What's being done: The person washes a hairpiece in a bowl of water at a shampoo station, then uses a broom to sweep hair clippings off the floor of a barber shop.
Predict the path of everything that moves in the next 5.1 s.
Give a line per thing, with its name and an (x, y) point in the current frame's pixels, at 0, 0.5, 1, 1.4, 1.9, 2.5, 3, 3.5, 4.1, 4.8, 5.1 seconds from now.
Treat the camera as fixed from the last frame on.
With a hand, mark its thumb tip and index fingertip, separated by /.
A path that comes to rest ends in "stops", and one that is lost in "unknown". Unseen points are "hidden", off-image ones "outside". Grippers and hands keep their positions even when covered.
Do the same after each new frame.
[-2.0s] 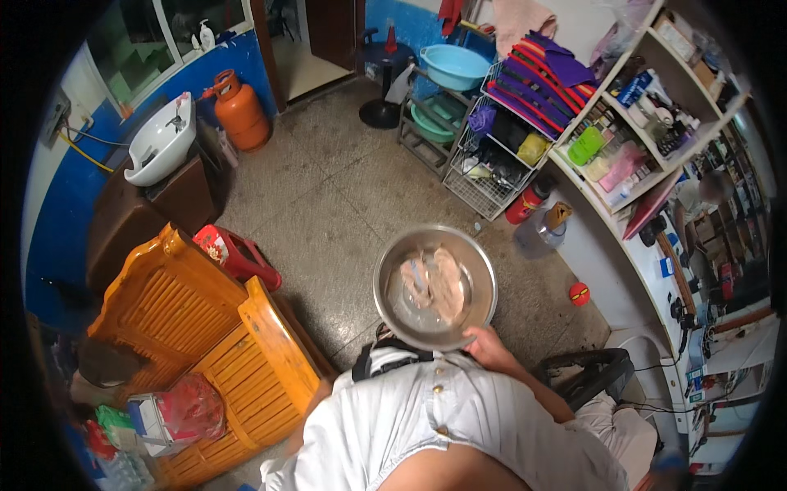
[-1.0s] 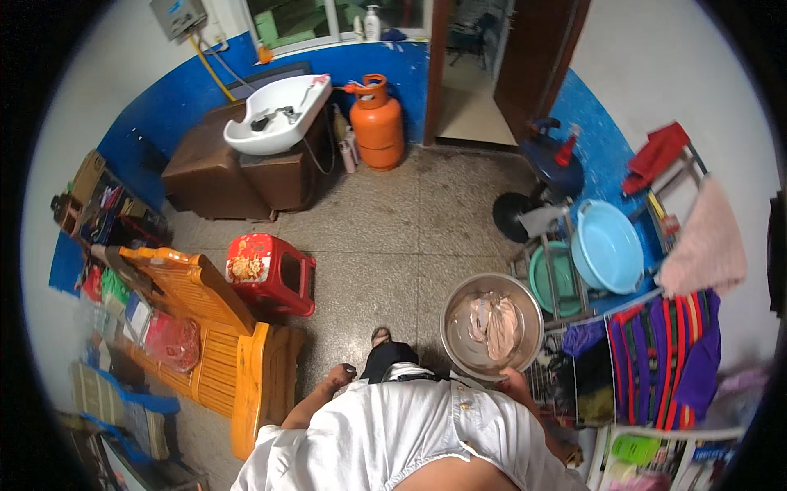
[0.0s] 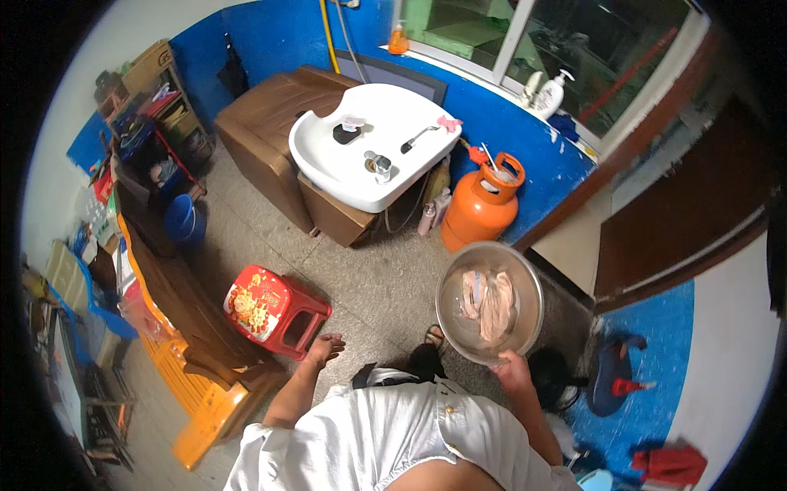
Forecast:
stainless steel bowl: (489, 303) (459, 141) (380, 134) (359, 158) (367, 150) stops
small beige towel: (489, 303) (464, 136) (378, 130) (354, 151) (362, 141) (362, 141) (362, 166) (362, 161) (367, 159) (361, 91) (353, 137)
black sprayer head with hose: (407, 147) (407, 147) (407, 147) (407, 147) (404, 152) (390, 155) stops
left hand: (338, 339)/(341, 337) (356, 302)/(359, 299) (342, 203)/(341, 203) (362, 173)/(357, 177) (368, 164)/(365, 168) (361, 152)/(357, 157) (351, 169)/(357, 184) (351, 176)/(355, 185) (356, 171)/(366, 173) (361, 181)/(363, 186) (367, 171)/(372, 173)
right hand: (503, 353)/(499, 343) (491, 179)/(487, 174) (415, 149)/(412, 152) (392, 164)/(391, 168) (415, 155)/(408, 151) (396, 161)/(386, 156) (365, 172)/(358, 169) (363, 158)/(354, 152) (359, 157)/(357, 153) (375, 115)/(359, 109) (352, 148)/(350, 149)

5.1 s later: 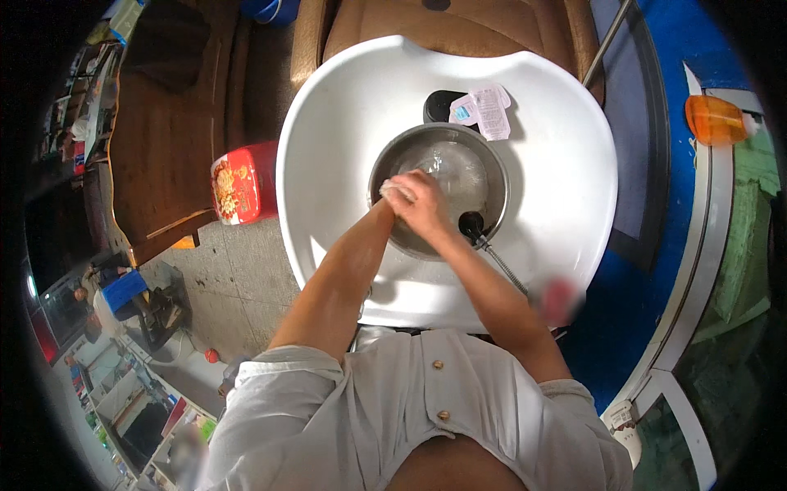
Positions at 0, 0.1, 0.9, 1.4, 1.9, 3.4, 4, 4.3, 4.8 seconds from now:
small beige towel: (396, 191) (430, 194) (508, 239) (440, 177) (383, 208) (445, 235) (438, 221) (455, 248) (427, 284)
left hand: (431, 189)/(438, 194) (425, 182)/(423, 192) (547, 322)/(552, 301) (418, 177)/(413, 172) (393, 179)/(416, 179) (458, 233)/(466, 225) (418, 193)/(422, 186) (463, 275)/(463, 268) (463, 321)/(467, 322)
right hand: (391, 192)/(394, 183) (428, 171)/(432, 163) (438, 176)/(440, 173) (465, 176)/(470, 175) (378, 221)/(391, 214) (434, 190)/(442, 188) (469, 180)/(460, 184) (445, 187)/(435, 199) (386, 241)/(417, 259)

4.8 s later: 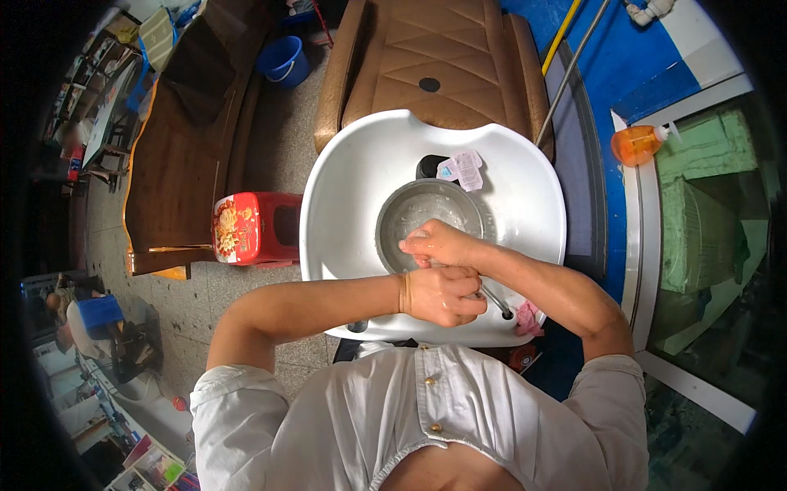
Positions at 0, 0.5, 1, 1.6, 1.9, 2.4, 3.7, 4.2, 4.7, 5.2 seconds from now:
small beige towel: (438, 264) (452, 235) (487, 132) (448, 179) (505, 127) hidden outside (608, 25) stops
black sprayer head with hose: (456, 261) (456, 261) (456, 261) (456, 261) (456, 261) (456, 261) (456, 261) (451, 258) (421, 265) (390, 282)
left hand: (460, 307)/(464, 304) (438, 275)/(451, 267) (393, 126)/(421, 124) (368, 113)/(415, 106) (359, 136)/(378, 130) (506, 139)/(492, 115) (262, 245)/(255, 233) (364, 266)/(366, 252) (423, 252)/(425, 251) (443, 226)/(443, 224)
right hand: (402, 247)/(423, 261) (427, 221)/(430, 225) (543, 137)/(526, 124) (497, 114)/(492, 122) (535, 80)/(523, 78) (499, 155)/(503, 153) (652, 13)/(648, 13) (457, 271)/(463, 257) (422, 286)/(433, 247) (383, 304)/(393, 253)

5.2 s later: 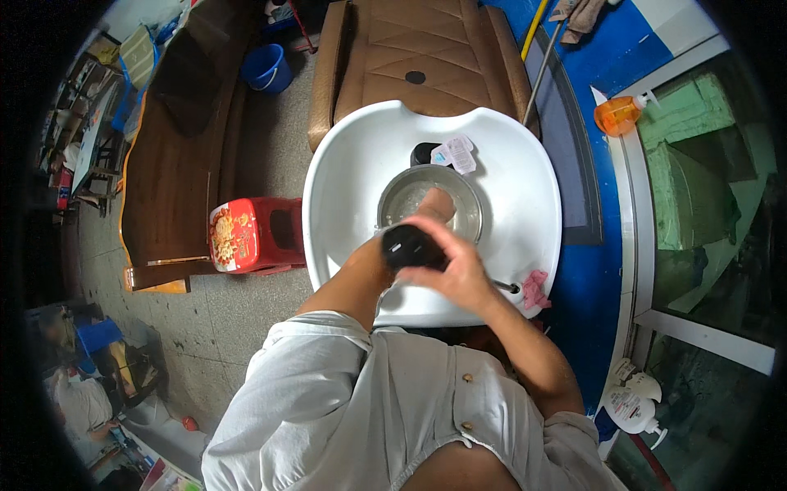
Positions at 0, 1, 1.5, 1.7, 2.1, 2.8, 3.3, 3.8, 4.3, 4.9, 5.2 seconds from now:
black sprayer head with hose: (409, 247) (444, 175) (577, 270) (537, 218) (531, 228) (447, 183) (453, 196) (475, 249) stops
pale pink plastic packets: (455, 153) (455, 153) (455, 153) (455, 153) (455, 153) (455, 153) (455, 153) (455, 153) (455, 147) (373, 221) (353, 243)
left hand: (442, 211)/(442, 208) (453, 189)/(442, 167) (571, 294)/(577, 247) (538, 248)/(535, 214) (539, 247)/(531, 208) (435, 158)/(450, 167) (404, 225)/(404, 222) (380, 286)/(378, 272) (385, 270)/(376, 250) (381, 223)/(382, 223) (361, 241)/(358, 236)
right hand: (401, 275)/(407, 225) (458, 203)/(452, 198) (421, 162)/(422, 166) (413, 194)/(417, 185) (422, 193)/(424, 192) (456, 203)/(461, 177) (463, 217)/(464, 191) (485, 200)/(496, 196) (459, 144)/(458, 141) (469, 212)/(472, 208) (475, 212)/(471, 206)

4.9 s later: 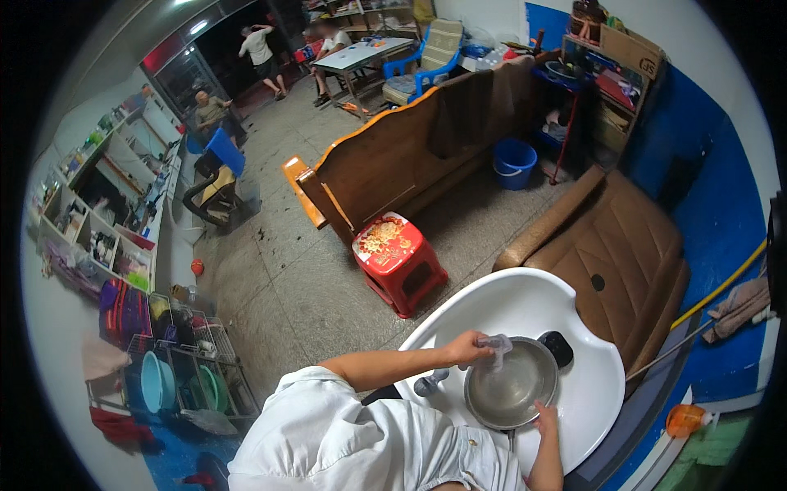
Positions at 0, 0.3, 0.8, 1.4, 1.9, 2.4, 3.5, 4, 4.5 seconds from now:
stainless steel bowl: (510, 383) (514, 377) (550, 383) (578, 374) (598, 319) (416, 259) (509, 375) (518, 381) (518, 381)
pale pink plastic packets: (494, 350) (468, 348) (444, 338) (421, 330) (303, 347) (226, 385) (393, 333) (489, 364) hidden
left hand: (491, 353)/(490, 354) (468, 350)/(470, 344) (454, 338)/(456, 331) (430, 335)/(430, 324) (334, 344)/(331, 334) (231, 385)/(231, 380) (388, 331)/(393, 323) (484, 361)/(488, 358) (433, 333)/(427, 307)
right hand: (536, 402)/(541, 401) (540, 406)/(542, 399) (574, 416)/(594, 388) (611, 421)/(635, 394) (627, 379)/(637, 362) (441, 325)/(443, 318) (516, 415)/(516, 414) (502, 376)/(508, 366) (562, 350)/(566, 342)

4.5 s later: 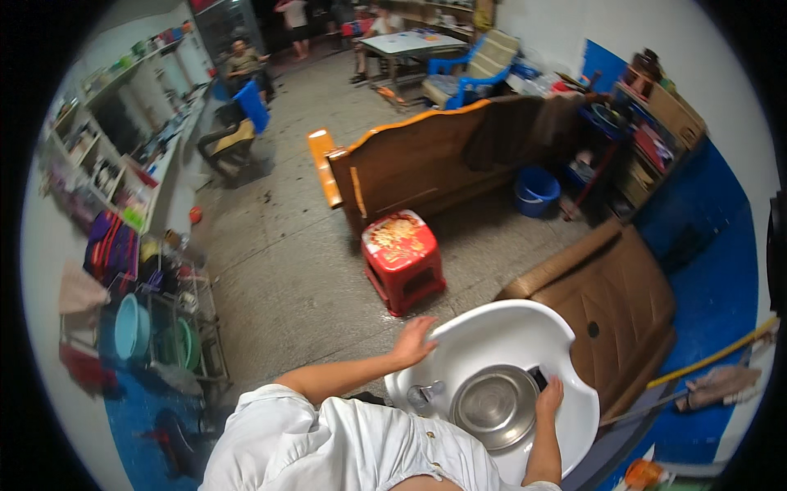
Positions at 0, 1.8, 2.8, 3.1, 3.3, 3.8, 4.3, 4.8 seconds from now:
left hand: (435, 346)/(435, 321) (223, 379)/(220, 374) (229, 277)/(230, 280) (237, 185)/(239, 187) (257, 159)/(258, 161) (256, 161)/(254, 165) (281, 112)/(282, 114) (285, 97)/(285, 99)
right hand: (546, 385)/(550, 379) (292, 272)/(295, 270) (290, 185)/(292, 192) (292, 145)/(293, 151) (304, 129)/(305, 134) (319, 93)/(319, 97) (324, 94)/(325, 95) (330, 68)/(329, 70)

